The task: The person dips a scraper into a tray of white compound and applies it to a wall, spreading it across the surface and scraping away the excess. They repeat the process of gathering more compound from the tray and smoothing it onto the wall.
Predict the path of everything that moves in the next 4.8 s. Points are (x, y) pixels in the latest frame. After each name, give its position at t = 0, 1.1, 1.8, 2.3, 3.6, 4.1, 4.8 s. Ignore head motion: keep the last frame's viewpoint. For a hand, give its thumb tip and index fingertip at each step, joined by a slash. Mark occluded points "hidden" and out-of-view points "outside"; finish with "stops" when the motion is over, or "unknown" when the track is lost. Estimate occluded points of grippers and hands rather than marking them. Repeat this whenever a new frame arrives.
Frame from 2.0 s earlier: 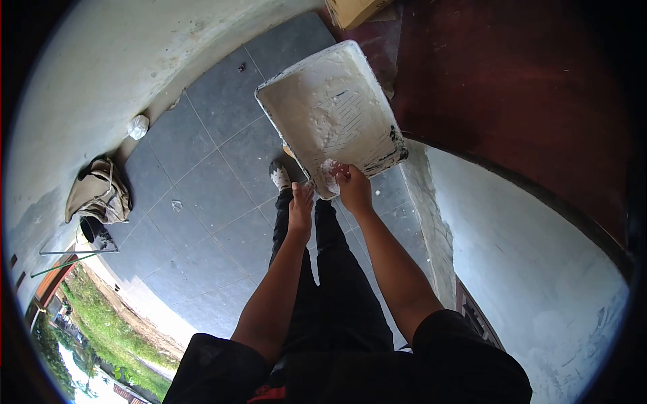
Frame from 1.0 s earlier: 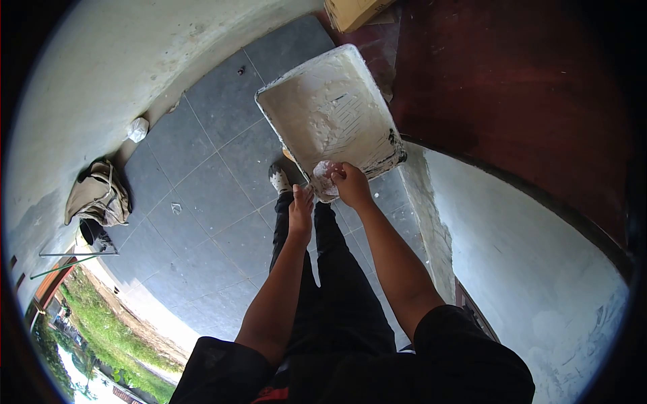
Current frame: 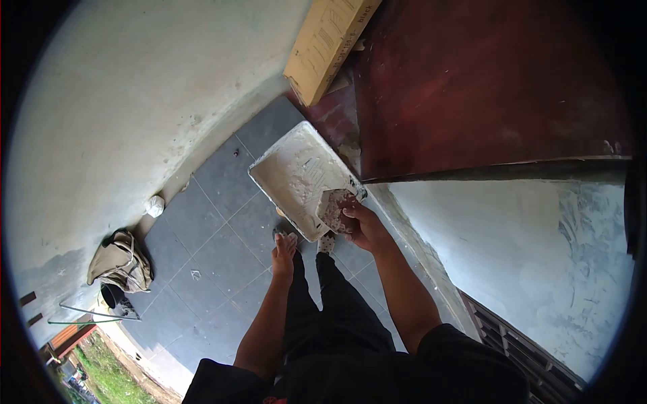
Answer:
red plastic scraper: (337, 210) (547, 395) hidden hidden (580, 363) hidden (584, 363)
left hand: (276, 234)/(292, 235) (518, 381)/(518, 347) unknown
right hand: (347, 210)/(339, 204) outside/(552, 393) unknown

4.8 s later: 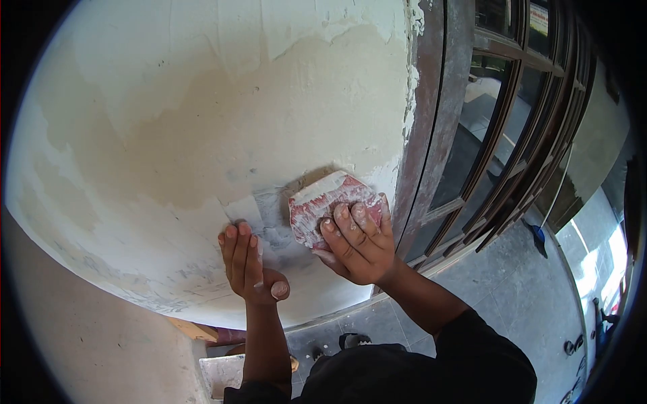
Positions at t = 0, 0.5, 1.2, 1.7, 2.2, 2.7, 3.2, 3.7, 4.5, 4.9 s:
red plastic scraper: (333, 210) (330, 207) (344, 193) (336, 222) (332, 197) (341, 220) (441, 171) (387, 186) (385, 211) (387, 209)
right hand: (318, 250)/(319, 227) (320, 244)/(320, 219) (328, 229)/(331, 205) (326, 254)/(326, 234) (323, 246)/(325, 221) (332, 257)/(333, 235) (453, 202)/(474, 185) (398, 199)/(406, 186) (402, 223)/(405, 210) (402, 220)/(404, 206)

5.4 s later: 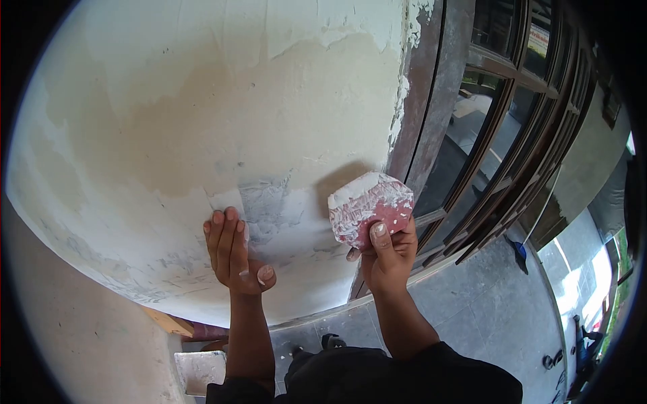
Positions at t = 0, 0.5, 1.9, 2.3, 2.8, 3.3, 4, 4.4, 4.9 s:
red plastic scraper: (370, 209) (363, 193) (328, 222) (333, 229) (349, 230) (329, 208) (336, 230) (352, 222) (361, 200)
right hand: (381, 224)/(384, 203) (373, 210)/(376, 192) (337, 237)/(340, 219) (346, 242)/(348, 229) (353, 247)/(367, 242) (326, 240)/(321, 224) (341, 248)/(331, 232) (353, 241)/(346, 223) (363, 224)/(356, 204)

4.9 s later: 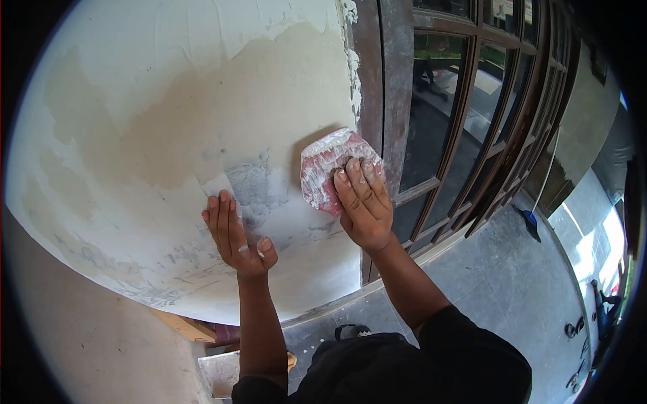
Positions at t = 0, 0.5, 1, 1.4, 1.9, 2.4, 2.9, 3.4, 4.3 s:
red plastic scraper: (340, 172) (384, 156) (369, 134) (372, 130) (370, 134) (370, 132) (369, 136) (353, 166) (353, 120)
right hand: (346, 194)/(334, 175) (381, 191)/(383, 171) (379, 152)/(378, 137) (382, 148)/(382, 134) (383, 153)/(382, 138) (381, 153)/(381, 138) (379, 154)/(378, 141) (361, 179)/(362, 171) (369, 129)/(371, 107)

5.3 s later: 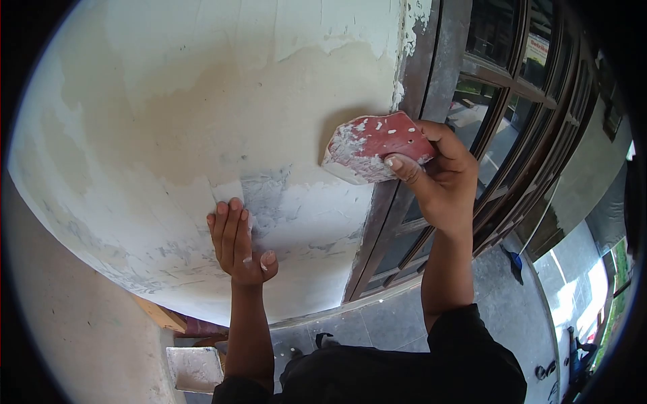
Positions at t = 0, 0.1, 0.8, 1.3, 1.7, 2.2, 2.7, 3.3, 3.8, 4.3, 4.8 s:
red plastic scraper: (377, 147) (382, 136) (394, 149) (388, 177) (372, 197) (363, 218) (372, 207) (380, 202) (374, 183) (382, 186) (396, 168)
right hand: (395, 157)/(405, 126) (400, 149)/(412, 120) (407, 162)/(415, 145) (395, 192)/(404, 177) (374, 215)/(379, 202) (362, 231)/(361, 215) (371, 224)/(369, 207) (379, 216)/(382, 197) (371, 206)/(374, 190) (380, 204)/(390, 189) (410, 181)/(413, 172)

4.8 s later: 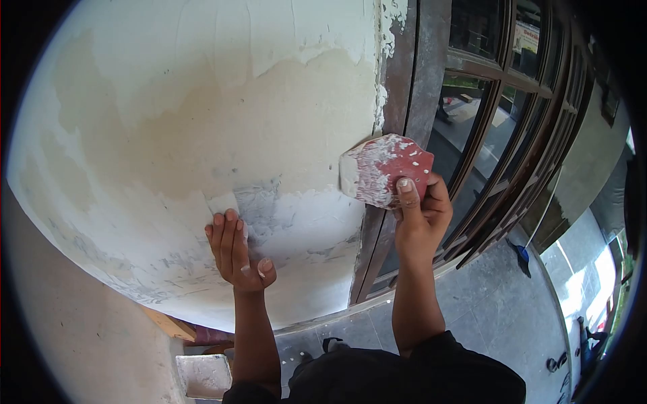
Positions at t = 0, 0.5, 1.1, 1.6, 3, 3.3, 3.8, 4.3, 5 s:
red plastic scraper: (385, 171) (353, 166) (353, 162) (378, 135) (367, 188) (367, 201) (362, 197) (345, 226) (336, 216)
right hand: (400, 183)/(404, 174) (386, 169)/(392, 156) (380, 156)/(385, 141) (399, 145)/(403, 134) (364, 210)/(374, 194) (366, 217)/(375, 204) (363, 216)/(372, 203) (344, 238)/(352, 221) (338, 231)/(344, 214)

